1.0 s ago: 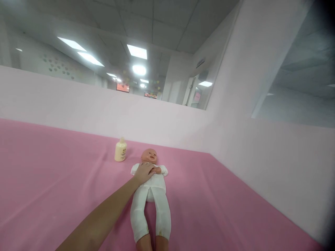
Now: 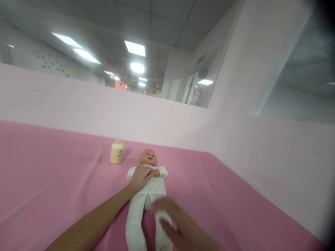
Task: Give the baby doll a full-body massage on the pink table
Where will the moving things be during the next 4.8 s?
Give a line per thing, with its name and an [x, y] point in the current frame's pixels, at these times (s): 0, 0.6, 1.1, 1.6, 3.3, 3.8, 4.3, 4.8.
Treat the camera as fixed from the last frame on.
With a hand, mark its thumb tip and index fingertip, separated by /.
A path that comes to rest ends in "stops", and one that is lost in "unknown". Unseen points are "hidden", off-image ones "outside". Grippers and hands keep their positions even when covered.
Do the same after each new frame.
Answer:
left hand: [152, 173]/[153, 173] [149, 171]/[149, 162] [126, 160]/[124, 161] [131, 164]/[126, 157] [128, 163]/[121, 162] [135, 170]/[140, 161] [134, 168]/[132, 160] [129, 165]/[124, 163]
right hand: [160, 221]/[149, 210] [157, 168]/[157, 161] [171, 165]/[178, 161] unknown

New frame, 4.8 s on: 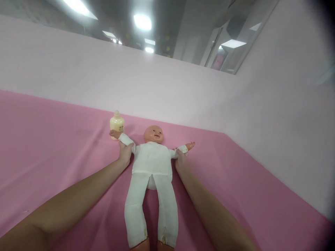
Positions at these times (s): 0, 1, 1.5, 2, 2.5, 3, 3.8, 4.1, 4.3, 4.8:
left hand: [133, 143]/[127, 140] [136, 143]/[133, 137] [136, 149]/[145, 140] [137, 151]/[146, 144] [138, 151]/[147, 146] [137, 150]/[144, 142] [138, 144]/[133, 138] [134, 140]/[130, 136] [135, 140]/[130, 136] [136, 142]/[134, 132]
right hand: [176, 148]/[183, 145] [174, 148]/[176, 144] [171, 153]/[167, 145] [170, 154]/[164, 148] [170, 154]/[164, 149] [170, 153]/[167, 145] [174, 149]/[177, 145] [174, 149]/[177, 144] [174, 149]/[177, 144] [171, 149]/[173, 145]

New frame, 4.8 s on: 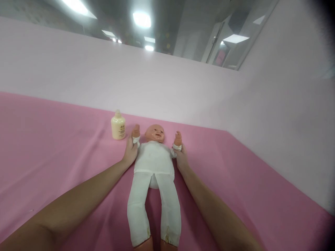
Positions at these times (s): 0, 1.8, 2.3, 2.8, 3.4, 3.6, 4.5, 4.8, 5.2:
left hand: [137, 141]/[136, 131] [138, 143]/[139, 131] [134, 141]/[128, 134] [139, 143]/[129, 134] [140, 148]/[146, 139] [138, 149]/[147, 140] [135, 141]/[127, 134] stops

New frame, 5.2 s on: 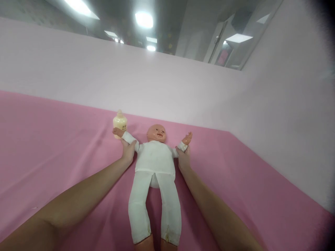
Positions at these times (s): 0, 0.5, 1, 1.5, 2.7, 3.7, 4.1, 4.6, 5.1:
left hand: [135, 140]/[128, 136] [143, 144]/[145, 136] [140, 148]/[148, 139] [138, 142]/[132, 135] [141, 146]/[148, 136] [137, 142]/[132, 132] [126, 138]/[124, 137] [124, 136]/[125, 135] [141, 139]/[141, 131]
right hand: [177, 147]/[181, 144] [172, 150]/[172, 142] [171, 151]/[167, 145] unknown

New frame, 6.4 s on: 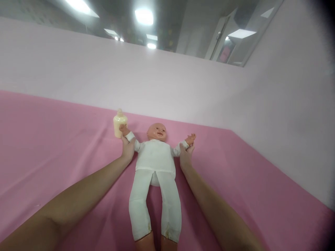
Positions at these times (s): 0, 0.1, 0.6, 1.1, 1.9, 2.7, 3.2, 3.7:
left hand: [134, 137]/[127, 131] [133, 137]/[126, 132] [133, 137]/[126, 131] [142, 144]/[147, 133] [140, 147]/[150, 139] [130, 137]/[126, 134] [138, 138]/[134, 130] [141, 146]/[150, 138]
right hand: [181, 143]/[191, 136] [182, 143]/[191, 138] [183, 144]/[189, 139] [173, 147]/[173, 137] [174, 153]/[166, 144] [184, 145]/[191, 142] [176, 145]/[182, 136] [172, 152]/[162, 143]

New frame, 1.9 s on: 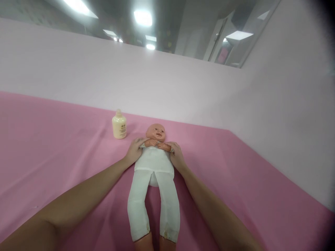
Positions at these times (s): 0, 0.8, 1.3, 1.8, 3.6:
left hand: [139, 147]/[149, 139] [129, 138]/[125, 134] [137, 139]/[133, 130] [140, 147]/[149, 138] [135, 136]/[130, 129]
right hand: [173, 153]/[165, 145] [183, 146]/[190, 142] [175, 146]/[181, 137] [170, 152]/[161, 143] [177, 145]/[182, 138]

